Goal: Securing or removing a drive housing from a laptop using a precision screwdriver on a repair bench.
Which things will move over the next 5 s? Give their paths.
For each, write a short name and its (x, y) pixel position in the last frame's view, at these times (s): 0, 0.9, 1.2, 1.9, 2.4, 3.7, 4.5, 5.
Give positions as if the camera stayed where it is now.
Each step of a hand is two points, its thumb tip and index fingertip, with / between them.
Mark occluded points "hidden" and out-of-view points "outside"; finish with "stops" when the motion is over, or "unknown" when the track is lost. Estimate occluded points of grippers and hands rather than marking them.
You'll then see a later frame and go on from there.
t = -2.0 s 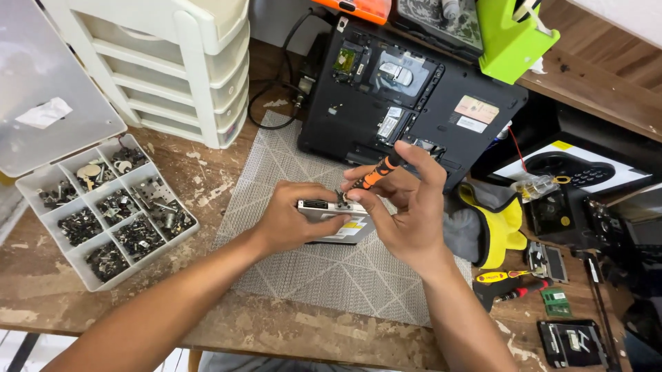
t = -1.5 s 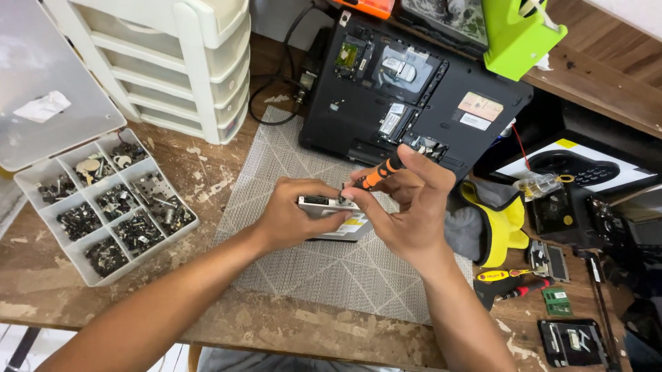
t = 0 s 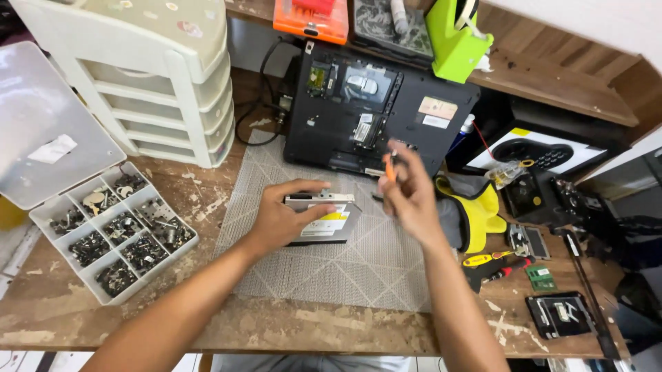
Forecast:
orange and black precision screwdriver: (390, 174) hidden hidden hidden hidden hidden hidden (377, 214)
left hand: (335, 210)/(331, 186) (333, 198)/(331, 199) (331, 195)/(330, 200) (331, 198)/(333, 202) (330, 197)/(332, 201) (332, 198)/(332, 201) (339, 212)/(332, 205) (340, 214)/(337, 197)
right hand: (383, 179)/(391, 143) (361, 216)/(352, 214) (336, 226)/(340, 223) (335, 231)/(341, 229) (335, 229)/(341, 230) (335, 231)/(342, 231) (338, 231)/(345, 231) (360, 213)/(359, 202)

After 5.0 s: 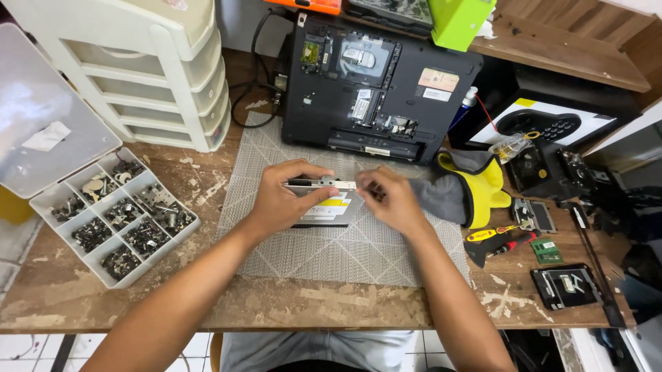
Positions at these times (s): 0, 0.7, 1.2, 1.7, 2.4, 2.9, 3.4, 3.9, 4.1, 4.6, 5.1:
silver laptop optical drive: (322, 203) (322, 205) (324, 203) (323, 203) (322, 205) (324, 204) (323, 203) (310, 181) (317, 185) (326, 185) (349, 179)
orange and black precision screwdriver: (376, 192) (367, 179) (373, 176) (373, 178) (386, 172) (382, 175) (380, 175) (383, 193) (371, 199) (376, 216) (384, 208)
left hand: (337, 192)/(333, 175) (330, 181)/(324, 186) (336, 189)/(327, 177) (331, 184)/(326, 182) (329, 182)/(327, 181) (336, 193)/(322, 183) (336, 192)/(316, 183) (329, 200)/(318, 205) (335, 206)/(327, 210) (337, 205)/(329, 211) (333, 190)/(336, 186)
right hand: (359, 193)/(358, 181) (362, 182)/(366, 176) (367, 180)/(377, 177) (362, 184)/(372, 173) (381, 176)/(394, 159) (377, 179)/(395, 162) (374, 182)/(395, 162) (357, 204)/(367, 164) (347, 203)/(350, 178) (361, 202)/(358, 197) (373, 195)/(371, 185)

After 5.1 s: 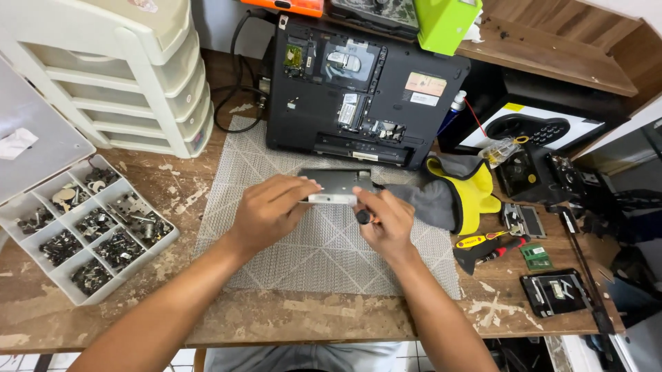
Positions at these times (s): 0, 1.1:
orange and black precision screwdriver: (369, 217) (402, 176)
left hand: (317, 198)/(319, 194) (301, 186)/(305, 178)
right hand: (358, 203)/(356, 193) (391, 180)/(376, 175)

